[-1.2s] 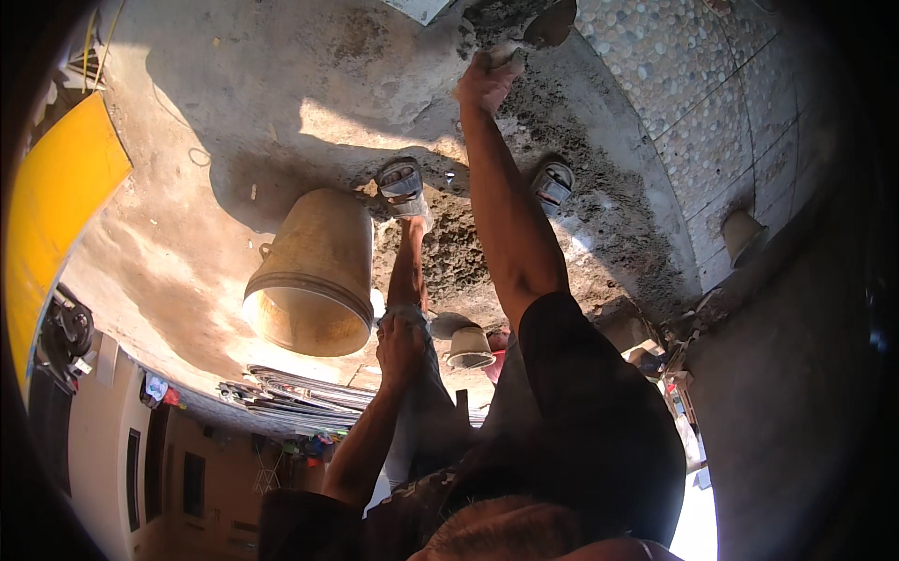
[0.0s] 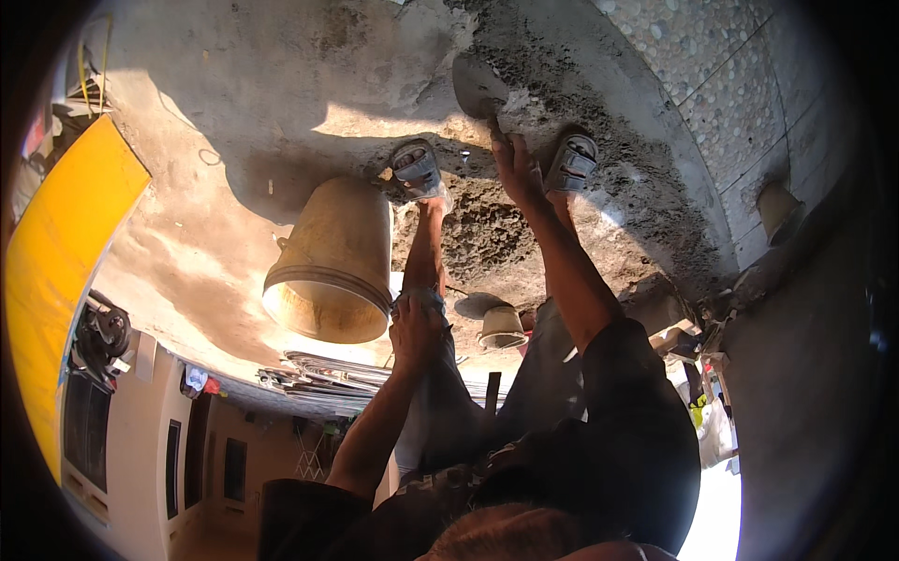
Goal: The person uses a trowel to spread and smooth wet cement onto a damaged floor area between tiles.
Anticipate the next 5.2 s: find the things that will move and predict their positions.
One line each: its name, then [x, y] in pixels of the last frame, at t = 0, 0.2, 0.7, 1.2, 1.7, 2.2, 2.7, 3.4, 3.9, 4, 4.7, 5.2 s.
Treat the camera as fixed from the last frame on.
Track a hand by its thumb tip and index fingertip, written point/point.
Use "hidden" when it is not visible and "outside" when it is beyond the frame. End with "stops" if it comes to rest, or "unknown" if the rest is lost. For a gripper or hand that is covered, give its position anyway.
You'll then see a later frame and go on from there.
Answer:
trowel with wooden handle: [489, 112] [557, 196] [558, 209] [542, 233] [572, 155] outside [518, 5] [461, 8] outside outside [563, 219] [516, 237]
left hand: [430, 310]/[417, 300] [431, 315]/[418, 306] [443, 329]/[427, 322] [442, 321]/[422, 306] [446, 311]/[427, 297] [441, 307]/[424, 294] [444, 307]/[428, 296] [444, 306]/[427, 295] [444, 307]/[428, 298] [444, 307]/[428, 298] [441, 320]/[422, 306] [437, 325]/[417, 307]
right hand: [498, 157]/[504, 138] [552, 219]/[562, 206] [567, 231]/[568, 220] [531, 247]/[535, 247] [574, 177]/[562, 167] outside [527, 16]/[515, 19] [450, 20]/[463, 18] outside outside [556, 233]/[561, 221] [513, 247]/[515, 248]

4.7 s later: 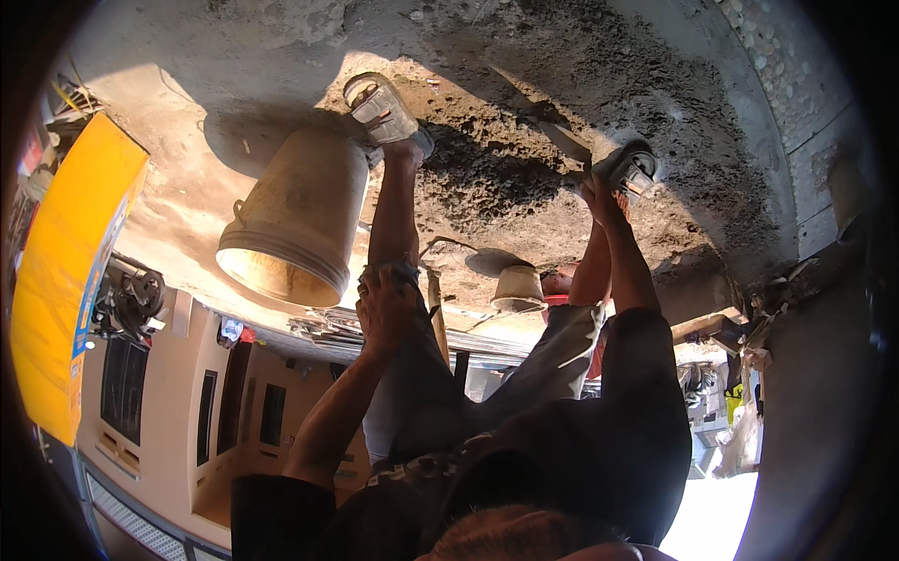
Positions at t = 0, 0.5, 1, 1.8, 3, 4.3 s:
trowel with wooden handle: [584, 164] [528, 186] [510, 167] outside [391, 7] [343, 3]
left hand: [406, 289]/[385, 272] [403, 296]/[379, 274] [403, 286]/[380, 265] [386, 276]/[366, 257] stops
right hand: [575, 181]/[582, 166] [523, 198]/[527, 199] [522, 180]/[523, 186] outside [386, 13]/[381, 25] [353, 12]/[326, 25]

